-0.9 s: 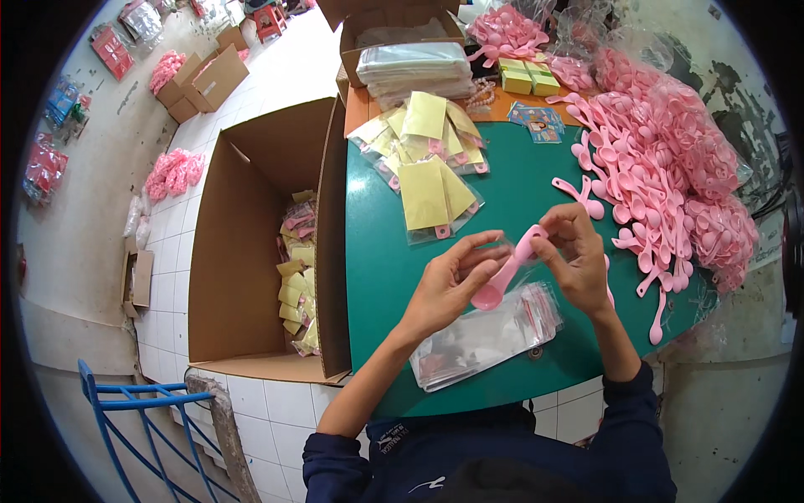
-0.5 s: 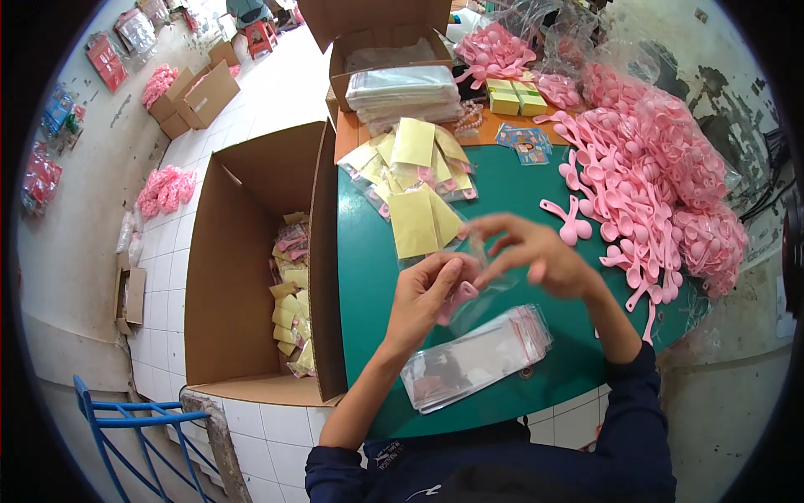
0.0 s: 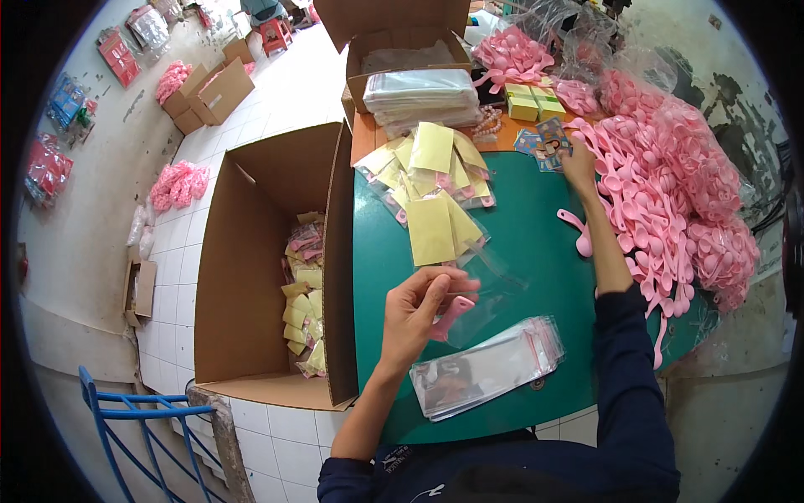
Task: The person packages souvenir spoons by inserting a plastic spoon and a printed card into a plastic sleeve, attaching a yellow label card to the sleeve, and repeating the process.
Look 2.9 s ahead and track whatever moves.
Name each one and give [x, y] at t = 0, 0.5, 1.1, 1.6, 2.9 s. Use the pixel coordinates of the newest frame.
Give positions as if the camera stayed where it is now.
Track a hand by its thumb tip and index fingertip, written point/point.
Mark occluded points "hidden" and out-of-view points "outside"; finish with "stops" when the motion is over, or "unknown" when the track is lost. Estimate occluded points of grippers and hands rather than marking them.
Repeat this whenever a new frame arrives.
pink plastic spoon: [450, 317] [468, 314] [490, 336] [488, 313] hidden
clear plastic sleeve: [484, 292] [501, 294] [505, 322] [499, 303] [447, 328]
printed photo card: [553, 136] [528, 291] [507, 314] [490, 295] [447, 320]
left hand: [441, 273]/[461, 274] [466, 286]/[479, 283] [474, 320]/[469, 278] [453, 322]/[449, 275] [446, 375]/[422, 328]
right hand: [556, 152]/[563, 142] [557, 278]/[536, 258] [516, 311]/[523, 302] [524, 299]/[532, 296] [458, 402]/[455, 393]

